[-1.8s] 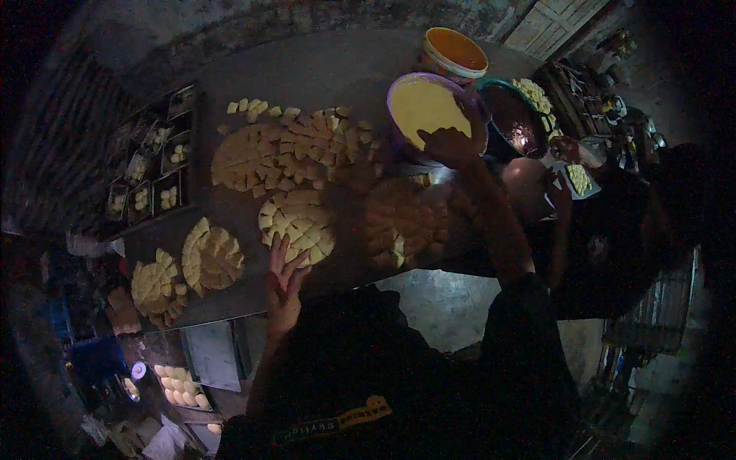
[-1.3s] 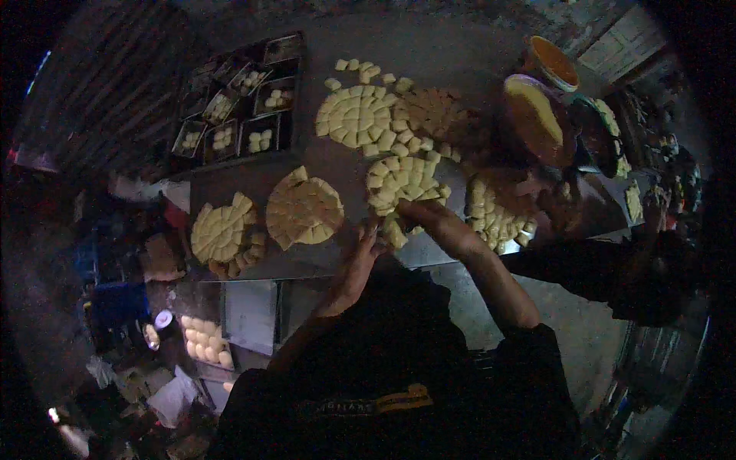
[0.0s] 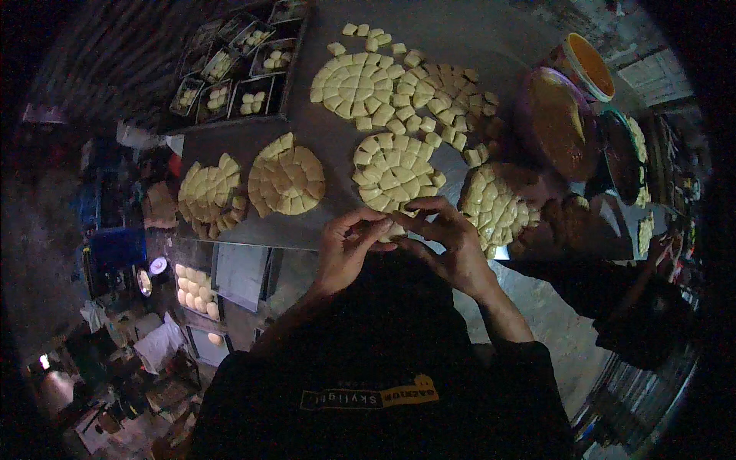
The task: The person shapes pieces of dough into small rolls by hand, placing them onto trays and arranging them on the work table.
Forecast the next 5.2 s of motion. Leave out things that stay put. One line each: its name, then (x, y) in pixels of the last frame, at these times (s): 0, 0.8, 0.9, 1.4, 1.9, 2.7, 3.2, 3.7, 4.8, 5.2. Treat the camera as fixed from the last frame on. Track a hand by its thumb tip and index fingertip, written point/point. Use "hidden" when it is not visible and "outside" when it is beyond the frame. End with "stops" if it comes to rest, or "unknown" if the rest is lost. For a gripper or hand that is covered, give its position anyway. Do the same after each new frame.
small dough piece: (394, 231) (345, 253) (340, 244) (338, 231) (336, 218) stops
small dough piece: hidden hidden hidden hidden (298, 129) hidden hidden hidden (396, 223) (344, 203)
left hand: (384, 224)/(388, 218) (336, 253)/(350, 234) (339, 243)/(343, 224) (277, 210)/(277, 194) (299, 169)/(286, 152) (458, 290)/(478, 269) (493, 252)/(495, 201) (420, 205)/(408, 174) (372, 215)/(388, 201) (342, 221)/(346, 203)
right hand: (414, 233)/(408, 217) (369, 280)/(353, 267) (356, 274)/(338, 261) (332, 210)/(331, 193) (307, 138)/(306, 119) (444, 269)/(455, 240) (543, 239)/(530, 225) (599, 163)/(600, 154) (417, 205)/(400, 214) (367, 222)/(354, 191)

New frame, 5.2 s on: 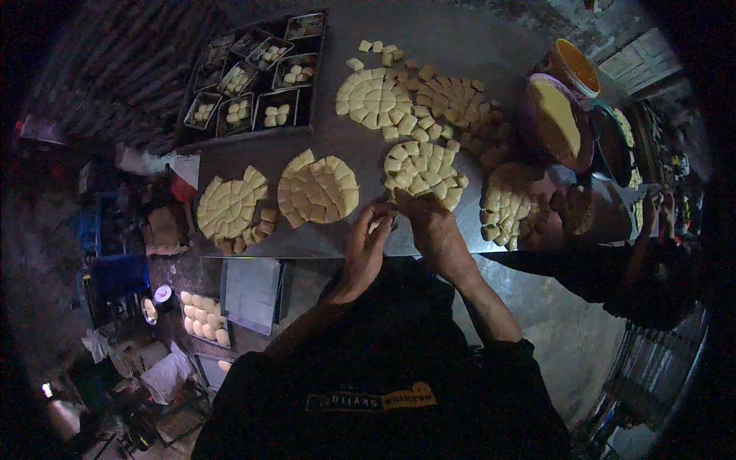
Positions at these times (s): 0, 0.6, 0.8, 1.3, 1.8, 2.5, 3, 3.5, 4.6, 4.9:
small dough piece: (393, 202) (413, 241) (426, 230) (449, 248) (412, 236) (370, 223) stops
small dough piece: hidden hidden hidden hidden hidden hidden (339, 172) (392, 119) (522, 231) (504, 224)
left hand: (389, 221)/(389, 205) (413, 246)/(415, 232) (415, 230)/(417, 219) (453, 255)/(448, 235) (369, 248)/(369, 233) (288, 232)/(289, 220) (342, 198)/(332, 183) (360, 187)/(352, 168) (534, 255)/(512, 186) (500, 232)/(457, 174)
right hand: (411, 221)/(399, 192) (431, 248)/(426, 230) (444, 241)/(436, 219) (455, 253)/(447, 239) (389, 254)/(375, 239) (372, 219)/(367, 203) (343, 170)/(339, 159) (381, 132)/(378, 107) (540, 223)/(527, 219) (547, 148)/(545, 131)

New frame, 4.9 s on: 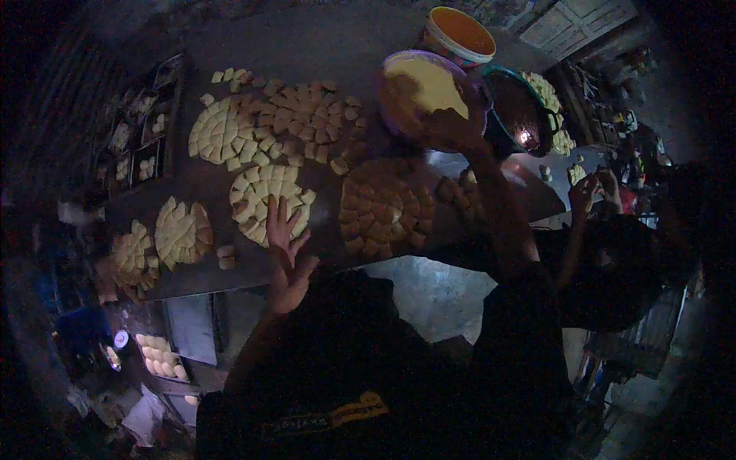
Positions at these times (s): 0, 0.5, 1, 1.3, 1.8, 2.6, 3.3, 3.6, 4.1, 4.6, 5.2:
small dough piece: (321, 247) (294, 242) (271, 238) (209, 249) (212, 285) (249, 262) (249, 257) (249, 255) (240, 261) stops
small dough piece: hidden hidden hidden hidden hidden hidden hidden hidden (197, 214) (201, 209) (203, 242)
left hand: (319, 256)/(270, 200) (256, 262)/(247, 227) (249, 265)/(257, 248) (214, 264)/(215, 249) (211, 270)/(218, 261) (237, 255)/(250, 243) (265, 284)/(258, 266) (232, 268)/(221, 239) (238, 269)/(228, 241) (212, 245)/(206, 230) (206, 248)/(214, 231)
right hand: (424, 133)/(421, 113) (422, 130)/(421, 111) (284, 208)/(290, 206) (221, 254)/(212, 236) (229, 298)/(210, 280) (268, 270)/(257, 258) (283, 294)/(264, 281) (256, 259)/(247, 247) (239, 243)/(234, 234) (211, 206)/(205, 194) (230, 241)/(214, 218)

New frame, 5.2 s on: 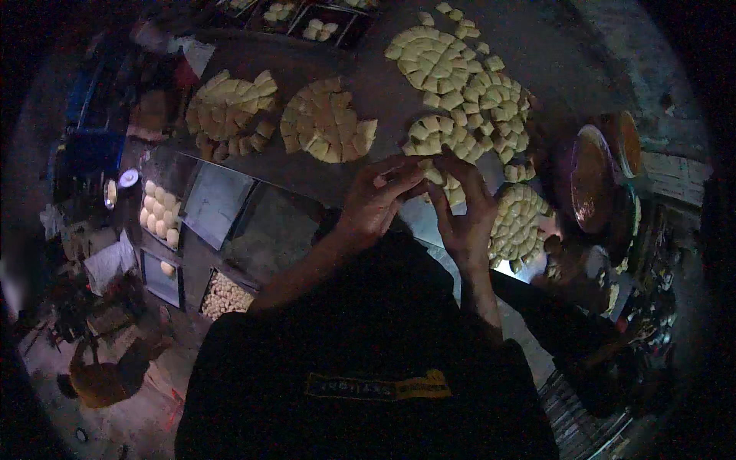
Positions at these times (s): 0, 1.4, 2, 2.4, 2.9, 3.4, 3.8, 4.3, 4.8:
small dough piece: (431, 172) hidden (527, 215) (412, 209) (329, 265) (327, 261) (346, 264) (371, 212) (387, 177)
left hand: (416, 176)/(423, 161) (480, 235)/(483, 186) (474, 223)/(482, 208) (394, 220)/(396, 202) (329, 250)/(339, 236) (330, 244)/(337, 237) (354, 271)/(364, 247) (362, 211)/(368, 190) (301, 191)/(301, 173)
right hand: (435, 183)/(447, 155) (579, 195)/(582, 188) (542, 199)/(524, 191) (415, 216)/(418, 189) (347, 278)/(344, 265) (346, 267)/(346, 247) (360, 274)/(362, 259) (379, 236)/(372, 219) (385, 187)/(386, 169)

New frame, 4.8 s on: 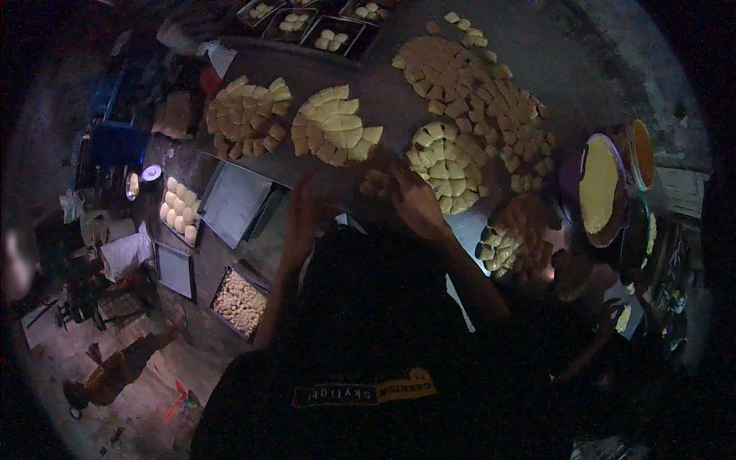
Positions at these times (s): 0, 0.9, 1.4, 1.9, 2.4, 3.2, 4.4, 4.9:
small dough piece: (375, 176) (306, 9) outside outside outside hidden hidden hidden
small dough piece: (368, 187) (303, 17) outside outside outside hidden hidden hidden
small dough piece: (391, 182) (306, 8) outside outside outside hidden hidden hidden
small dough piece: hidden hidden (307, 94) (303, 94) (329, 63) hidden (573, 194) (502, 198)
left hand: (307, 190)/(310, 174) (248, 190)/(258, 180) (215, 252)/(224, 246) (269, 154)/(269, 131) (299, 123)/(297, 106) (494, 297)/(514, 277) (475, 229)/(474, 186) (445, 219)/(455, 207)
right hand: (390, 192)/(392, 175) (311, 19)/(325, 7) outside (296, 98)/(300, 80) (324, 72)/(334, 56) (482, 273)/(484, 260) (576, 192)/(576, 184) (526, 195)/(515, 182)

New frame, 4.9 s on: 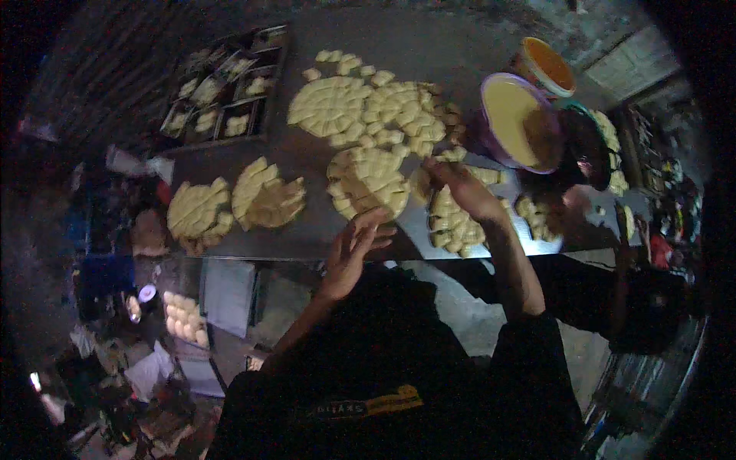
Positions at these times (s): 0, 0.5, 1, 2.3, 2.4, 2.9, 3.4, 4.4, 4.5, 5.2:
small dough piece: (421, 184) (320, 225) (328, 253) (344, 264) (340, 262) (320, 246) (322, 240) stops
small dough piece: hidden (296, 186) (296, 186) (296, 186) (296, 186) (296, 186) (306, 187) (449, 255) (474, 256) hidden
left hand: (370, 226)/(379, 213) (313, 242)/(314, 226) (318, 239)/(326, 230) (348, 259)/(351, 244) (338, 254)/(341, 239) (272, 233)/(273, 219) (318, 222)/(303, 198) (471, 281)/(488, 243) (484, 288)/(501, 241) (418, 218)/(378, 168)
right hand: (433, 169)/(425, 164) (334, 235)/(318, 216) (338, 266)/(330, 248) (365, 275)/(347, 262) (358, 277)/(340, 265) (323, 244)/(318, 227) (321, 189)/(305, 183) (458, 247)/(454, 240) (469, 260)/(460, 255) (574, 152)/(576, 140)

